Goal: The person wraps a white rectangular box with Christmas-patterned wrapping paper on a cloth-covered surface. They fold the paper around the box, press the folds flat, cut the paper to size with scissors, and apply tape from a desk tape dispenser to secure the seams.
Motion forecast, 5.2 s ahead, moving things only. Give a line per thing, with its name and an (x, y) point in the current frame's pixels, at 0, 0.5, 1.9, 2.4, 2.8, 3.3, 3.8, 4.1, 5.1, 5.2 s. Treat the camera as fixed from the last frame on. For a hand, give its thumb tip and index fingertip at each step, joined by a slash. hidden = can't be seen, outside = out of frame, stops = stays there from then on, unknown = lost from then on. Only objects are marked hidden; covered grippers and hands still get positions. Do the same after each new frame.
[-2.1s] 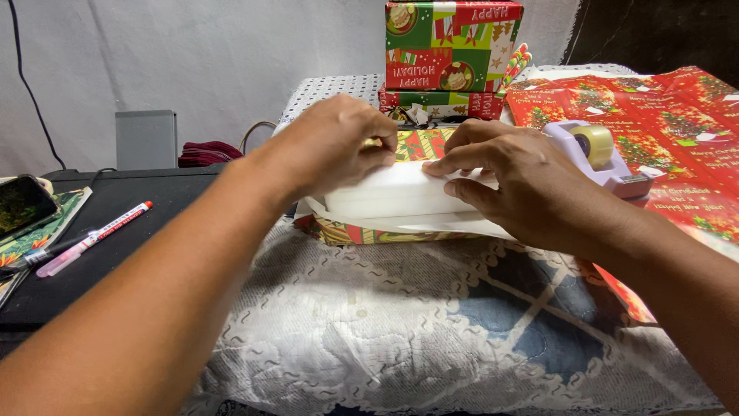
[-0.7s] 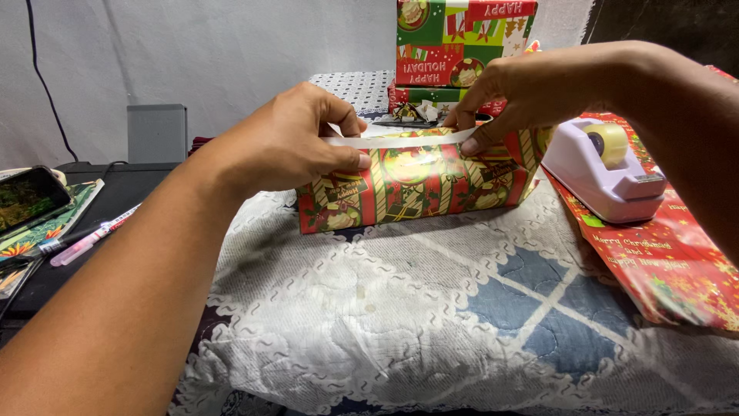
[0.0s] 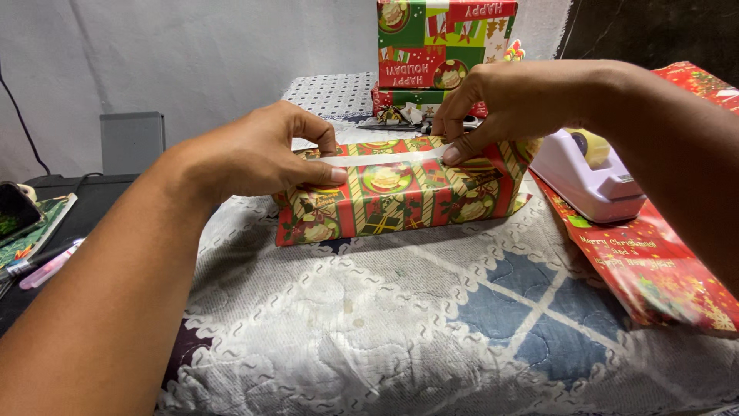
white rectangular box: hidden hidden (400, 231) (412, 219) (412, 201) (439, 209) hidden hidden hidden hidden
red, green and gold Santa-patterned wrapping paper: (398, 191) (445, 228) (429, 271) (436, 192) (449, 174) (439, 186) (455, 196) (444, 195) (428, 193) (437, 195)
scissors with black and grey handles: (410, 127) (410, 127) (427, 135) (551, 117) (525, 116) (531, 111) (561, 103) (540, 118) (524, 184) (571, 127)
left hand: (348, 177)/(324, 178) (403, 193)/(398, 181) (391, 253)/(357, 182) (361, 218)/(392, 164) (343, 161)/(379, 134) (406, 234)/(418, 216) (472, 174)/(473, 151) (444, 176)/(444, 161) (431, 168)/(432, 159) (430, 170)/(430, 162)
right hand: (438, 170)/(464, 155) (443, 174)/(473, 171) (457, 146)/(442, 127) (541, 77)/(596, 106) (589, 72)/(560, 117) (557, 139)/(524, 130) (535, 167)/(542, 144) (511, 170)/(518, 160) (475, 210)/(484, 207) (500, 163)/(514, 164)

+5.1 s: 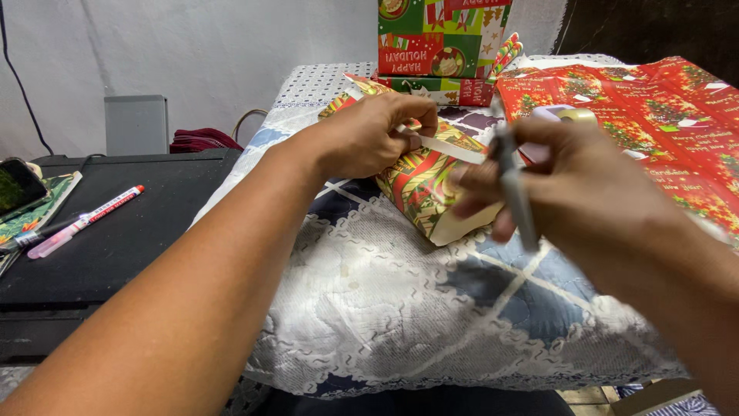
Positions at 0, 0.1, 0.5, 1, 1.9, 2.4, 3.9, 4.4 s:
red, green and gold Santa-patterned wrapping paper: (421, 168) (430, 170) (431, 166) (423, 149) (436, 154) stops
scissors with black and grey handles: (503, 141) (545, 88) (504, 116) (541, 136) (550, 266) (551, 268) (542, 258) (537, 241)
left hand: (425, 143)/(426, 135) (423, 145)/(424, 138) (424, 138)/(427, 106) (432, 222)/(440, 171) (443, 217)/(448, 171) (450, 223)/(451, 177) (447, 228)/(448, 178) (443, 227)/(454, 179)
right hand: (463, 177)/(473, 177) (486, 133)/(500, 136) (477, 159)/(481, 160) (519, 155)/(497, 178) (579, 264)/(550, 334) (573, 283)/(559, 353) (553, 282)/(563, 346) (547, 260)/(558, 327)

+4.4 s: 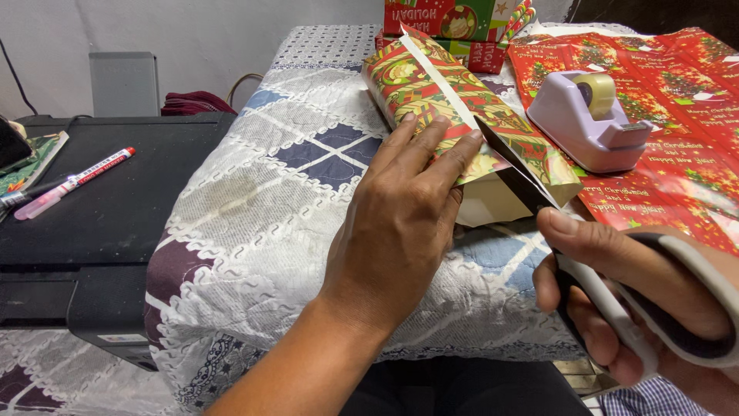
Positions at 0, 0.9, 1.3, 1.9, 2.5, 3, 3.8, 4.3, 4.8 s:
red, green and gold Santa-patterned wrapping paper: (453, 110) (450, 107) (448, 107) (451, 109) (454, 110) (461, 139) (456, 156) (462, 162) (465, 170)
scissors with black and grey handles: (550, 208) (539, 192) (539, 197) (540, 185) (542, 195) (535, 192) (544, 204) (556, 221) (567, 222)
left hand: (456, 187)/(471, 133) (459, 191)/(476, 129) (462, 192)/(476, 128) (466, 195)/(483, 133) (483, 205)/(492, 133) (398, 55)/(395, 55) (393, 36)/(396, 58) (399, 97)/(400, 76) (408, 86)/(409, 93)
right hand: (560, 226)/(565, 296) (545, 212)/(560, 278) (534, 213)/(550, 278) (545, 208)/(545, 255) (530, 222)/(548, 268) (528, 216)/(551, 274) (526, 227)/(565, 276) (538, 253)/(579, 297) (552, 260)/(594, 288)

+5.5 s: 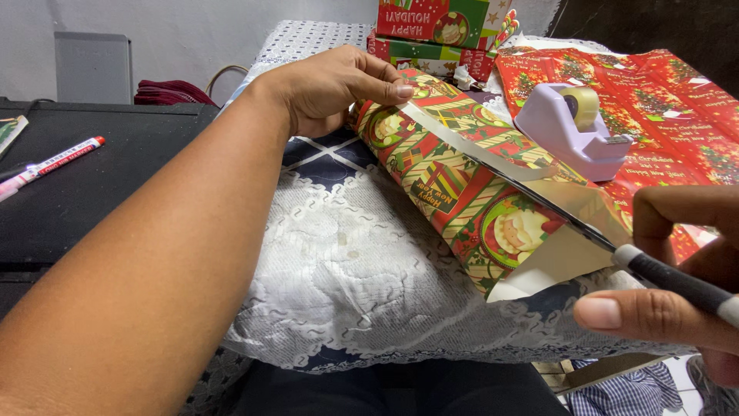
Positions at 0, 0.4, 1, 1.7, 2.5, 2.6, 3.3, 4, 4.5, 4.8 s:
scissors with black and grey handles: (612, 248) (571, 214) (569, 218) (561, 202) (559, 218) (559, 218) (553, 199) (553, 187) stops
left hand: (409, 89)/(404, 99) (409, 90)/(409, 97) (406, 86)/(415, 93) (408, 89)/(416, 96) (410, 88)/(417, 95) (409, 87)/(418, 96) (411, 87)/(412, 97) (414, 88)/(420, 97) stops
right hand: (586, 305)/(645, 264) (538, 264)/(591, 244) (542, 260)/(573, 254) (542, 256)/(584, 243) (533, 261)/(579, 260) (531, 261)/(578, 258) (526, 239)/(575, 251) (529, 225)/(595, 229) (527, 224)/(584, 226) (531, 220)/(591, 226)

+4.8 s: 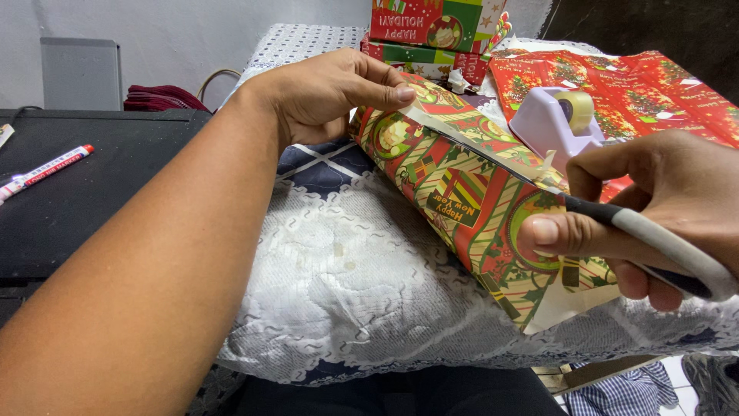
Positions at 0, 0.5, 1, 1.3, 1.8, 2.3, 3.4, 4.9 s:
red, green and gold Santa-patterned wrapping paper: (473, 188) (477, 190) (476, 191) (474, 194) (474, 194) (483, 196) (483, 205) (427, 143)
scissors with black and grey handles: (554, 195) (547, 184) (546, 185) (520, 167) (522, 169) (529, 168) (512, 155) (444, 76)
left hand: (412, 93)/(416, 101) (412, 88)/(413, 101) (413, 88)/(416, 101) (417, 89)/(426, 101) (413, 89)/(424, 100) (394, 101)/(394, 102) (401, 96)/(398, 103) (335, 75)/(326, 81)
right hand: (530, 228)/(591, 233) (527, 220)/(588, 226) (526, 220)/(585, 227) (514, 197)/(585, 209) (509, 198)/(586, 207) (527, 203)/(596, 201) (500, 178)/(563, 189) (459, 111)/(489, 81)

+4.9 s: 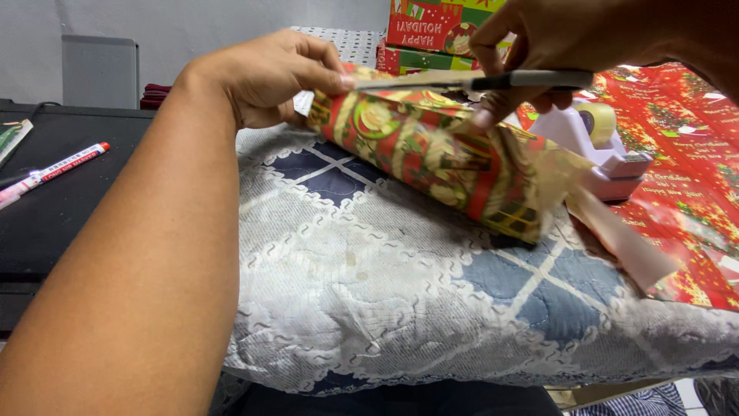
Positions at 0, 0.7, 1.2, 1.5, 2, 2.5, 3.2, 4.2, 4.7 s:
red, green and gold Santa-patterned wrapping paper: (445, 150) (447, 162) (444, 160) (444, 163) (442, 158) (444, 156) (441, 163) (479, 152) (479, 149)
scissors with black and grey handles: (464, 83) (492, 142) (492, 137) (476, 140) (472, 131) (469, 131) (466, 135) (529, 131) (518, 116)
left hand: (353, 80)/(344, 85) (334, 98)/(340, 89) (338, 88)/(341, 83) (346, 92)/(349, 87) (346, 89)/(349, 86) (349, 91)/(352, 87) (336, 107)/(355, 91) (360, 81)/(380, 32) (359, 73)/(379, 25)
right hand: (479, 119)/(511, 89) (497, 186)/(554, 162) (491, 175)/(541, 163) (473, 178)/(531, 170) (461, 168)/(526, 173) (468, 175)/(513, 166) (462, 179)/(516, 167) (520, 168)/(553, 165) (508, 159)/(562, 154)

